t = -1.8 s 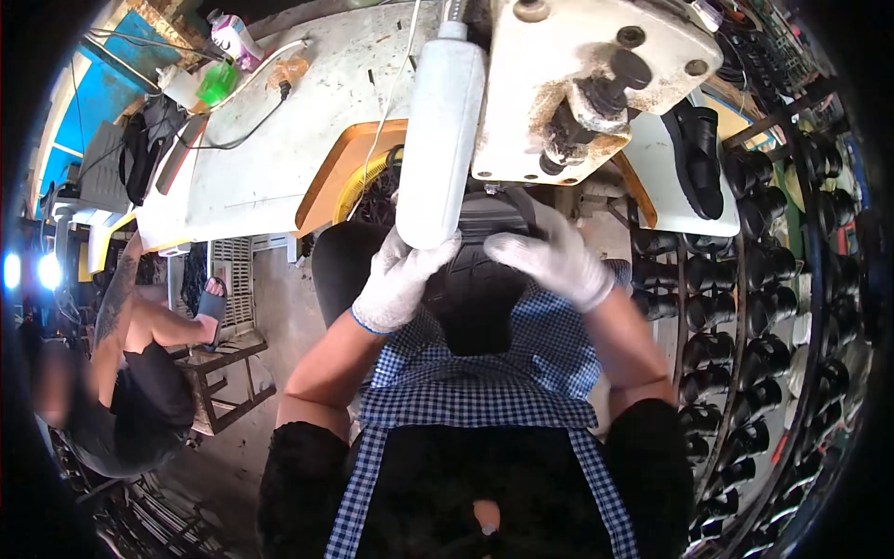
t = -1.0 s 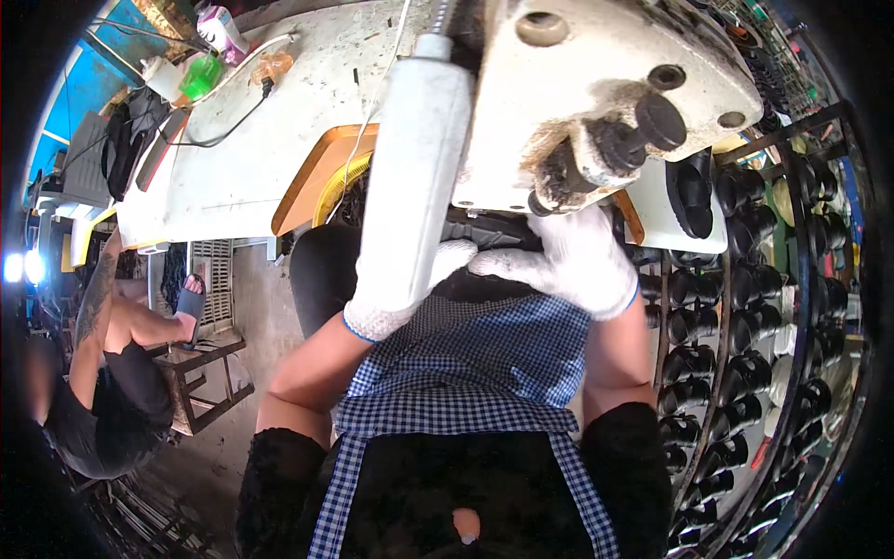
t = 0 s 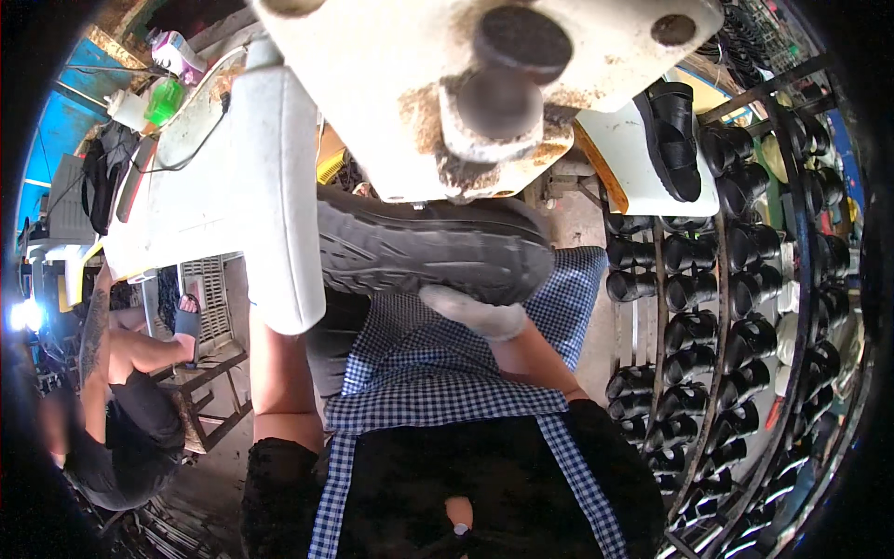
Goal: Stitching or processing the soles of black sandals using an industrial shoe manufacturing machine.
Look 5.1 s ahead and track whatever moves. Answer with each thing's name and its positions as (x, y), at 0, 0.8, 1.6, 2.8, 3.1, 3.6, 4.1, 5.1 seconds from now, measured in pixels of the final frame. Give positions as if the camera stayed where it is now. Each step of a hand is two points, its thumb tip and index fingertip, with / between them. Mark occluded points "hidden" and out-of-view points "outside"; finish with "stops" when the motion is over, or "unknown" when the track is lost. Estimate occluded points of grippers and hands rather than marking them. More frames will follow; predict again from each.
black sandal: (419, 249) (443, 240) (682, 180) (618, 141) stops
black sandal: (672, 140) (672, 140) (672, 140) (728, 219) (517, 326) (526, 270) (496, 246) (377, 262)
left hand: (265, 208)/(287, 192) (447, 259)/(425, 200) (436, 285)/(441, 279) (458, 284)/(470, 269) (427, 283)/(476, 254) (466, 329)/(497, 243) (397, 311)/(441, 233) (263, 294)/(297, 238)
right hand: (422, 299)/(421, 249) (478, 262)/(489, 187) (669, 241)/(686, 221) (756, 246)/(763, 231) (650, 314)/(632, 273) (606, 296)/(593, 232) (589, 299)/(594, 224) (422, 310)/(394, 259)

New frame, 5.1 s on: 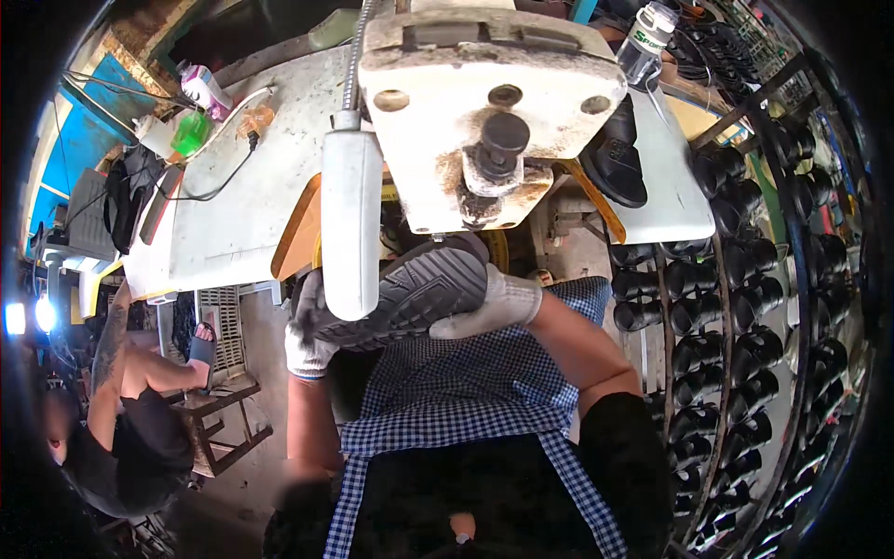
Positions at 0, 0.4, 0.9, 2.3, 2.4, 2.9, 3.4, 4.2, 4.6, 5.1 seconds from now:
black sandal: (613, 157) (613, 157) (613, 157) (613, 157) (613, 157) (613, 157) (613, 157) (613, 157) (614, 141) (637, 306)
black sandal: (398, 293) (445, 289) (479, 288) (432, 283) (420, 284) (458, 272) (504, 277) (610, 249) (656, 151) (642, 293)
left hand: (289, 321)/(321, 272) (419, 285)/(420, 254) (427, 280)/(431, 248) (310, 269)/(336, 249) (291, 276)/(315, 252) (430, 295)/(417, 236) (459, 282)/(447, 250) (482, 314)/(486, 293) (441, 344)/(432, 335) (465, 314)/(466, 297)
right hand: (439, 336)/(414, 291) (476, 324)/(435, 257) (498, 308)/(498, 271) (471, 327)/(468, 281) (433, 335)/(428, 289) (456, 304)/(442, 250) (584, 276)/(577, 249) (638, 333)/(631, 327) (606, 175)/(629, 180) (604, 354)/(611, 358)

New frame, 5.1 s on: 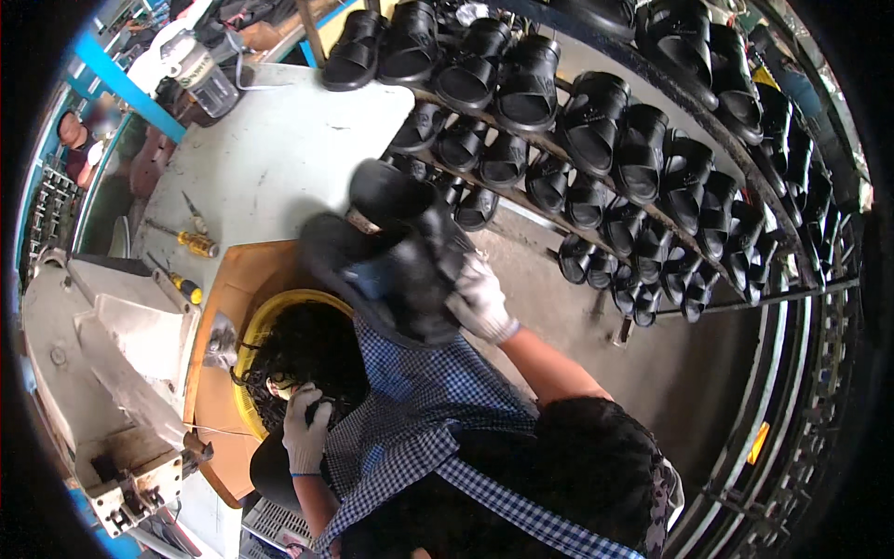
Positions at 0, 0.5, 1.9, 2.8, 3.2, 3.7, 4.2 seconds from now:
black sandal: (377, 284) (523, 240) (518, 214) hidden hidden hidden hidden
black sandal: (416, 224) (550, 250) (545, 229) hidden hidden hidden hidden
black sandal with heel strap: (574, 259) (574, 259) (520, 302) (341, 401) (326, 393) (322, 339) (284, 423)
black sandal with heel strap: (601, 267) (601, 267) (542, 275) (226, 238) stops
left hand: (326, 408)/(316, 395) (340, 402)/(334, 390) (344, 407)/(339, 394) (276, 461)/(273, 405) (260, 455)/(269, 418) (299, 456)/(273, 388) (239, 483)/(237, 449)
right hand: (451, 302)/(461, 297) (536, 260)/(543, 259) (522, 302)/(527, 296) (377, 358)/(361, 352) (401, 423)/(359, 367) (354, 319)/(327, 289) (308, 414)/(283, 351)

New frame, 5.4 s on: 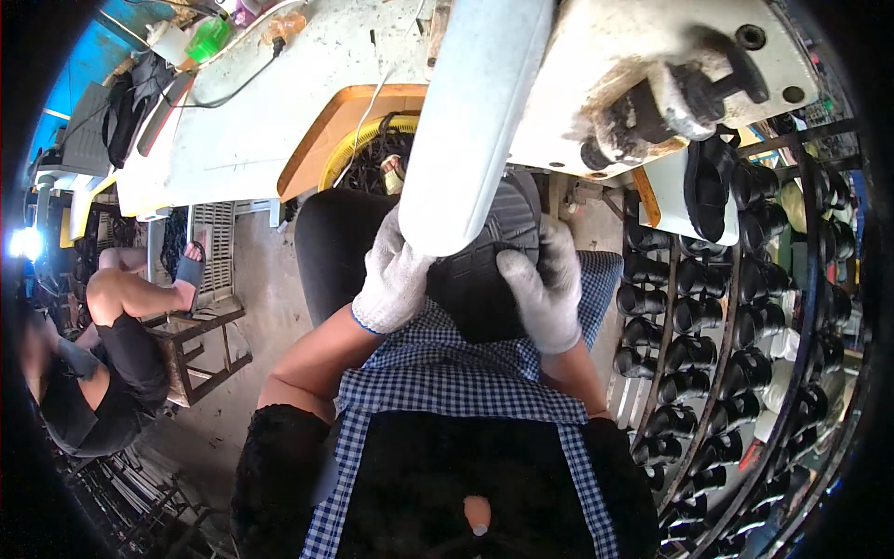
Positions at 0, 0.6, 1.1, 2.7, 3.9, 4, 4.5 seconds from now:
black sandal with heel strap: (482, 259) (506, 220) (536, 233) (467, 228) (536, 221) (544, 235) (543, 248)
left hand: (432, 218)/(438, 194) (473, 215)/(451, 165) (392, 201)/(382, 172) (365, 246)/(358, 195) (504, 242)/(479, 178) (491, 240)/(473, 190) (526, 266)/(496, 190)
right hand: (501, 262)/(515, 225) (512, 232)/(541, 147) (630, 226)/(618, 170) (500, 255)/(510, 202) (564, 243)/(615, 180) (611, 275)/(614, 227) (599, 287)/(582, 246)

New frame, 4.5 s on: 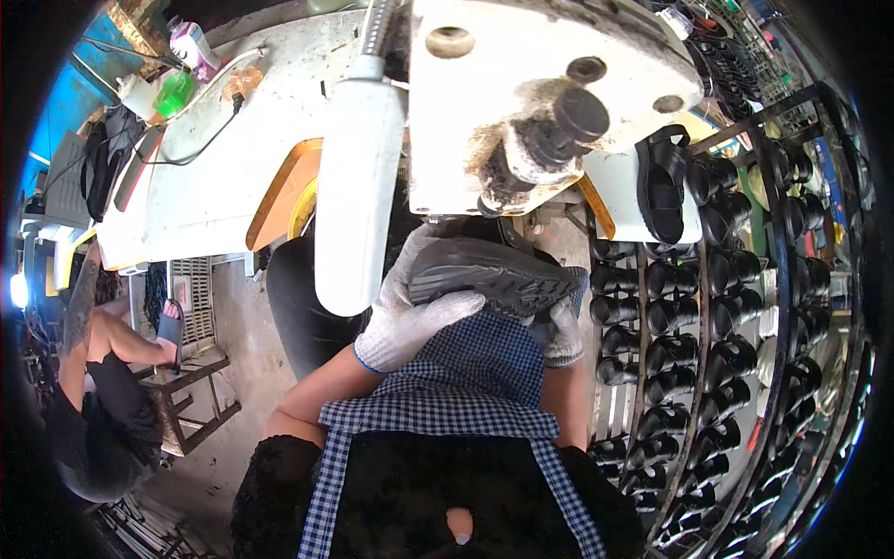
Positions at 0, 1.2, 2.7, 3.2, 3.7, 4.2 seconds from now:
black sandal with heel strap: (496, 277) (626, 176) stops
black sandal with heel strap: (662, 182) (662, 182) (535, 278) (424, 268) (379, 273) (437, 267)
left hand: (475, 298)/(443, 229) (425, 283)/(431, 274) (445, 326)/(479, 254) (309, 259)/(335, 226) (271, 312)/(299, 249) (398, 264)/(394, 237)
right hand: (560, 305)/(541, 268) (626, 232)/(639, 204) (600, 321)/(600, 257) (465, 315)/(474, 255) (420, 321)/(396, 260) (455, 291)/(435, 227)

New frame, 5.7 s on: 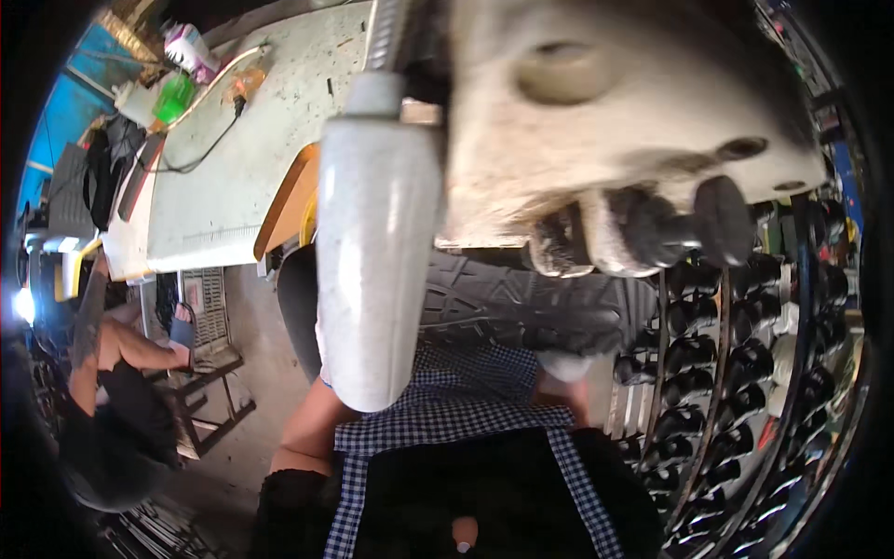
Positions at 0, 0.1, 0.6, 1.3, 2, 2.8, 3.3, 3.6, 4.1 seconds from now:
black sandal with heel strap: (503, 300) (469, 293) (405, 274) (486, 262) (528, 297) (574, 351) (530, 312) (479, 304) (487, 319)
left hand: (364, 277)/(356, 244) (318, 270)/(344, 236) (270, 257)/(294, 236) (477, 303)/(457, 224) (406, 267)/(448, 249) (508, 350)/(554, 233) (510, 341)/(501, 243) (489, 344)/(458, 257) (405, 357)/(402, 309)
right hand: (540, 349)/(543, 296) (509, 342)/(509, 293) (402, 317)/(396, 275) (500, 293)/(512, 200) (621, 345)/(631, 304) (572, 405)/(608, 388) (513, 367)/(557, 302) (471, 327)/(496, 266) (544, 325)/(518, 249)

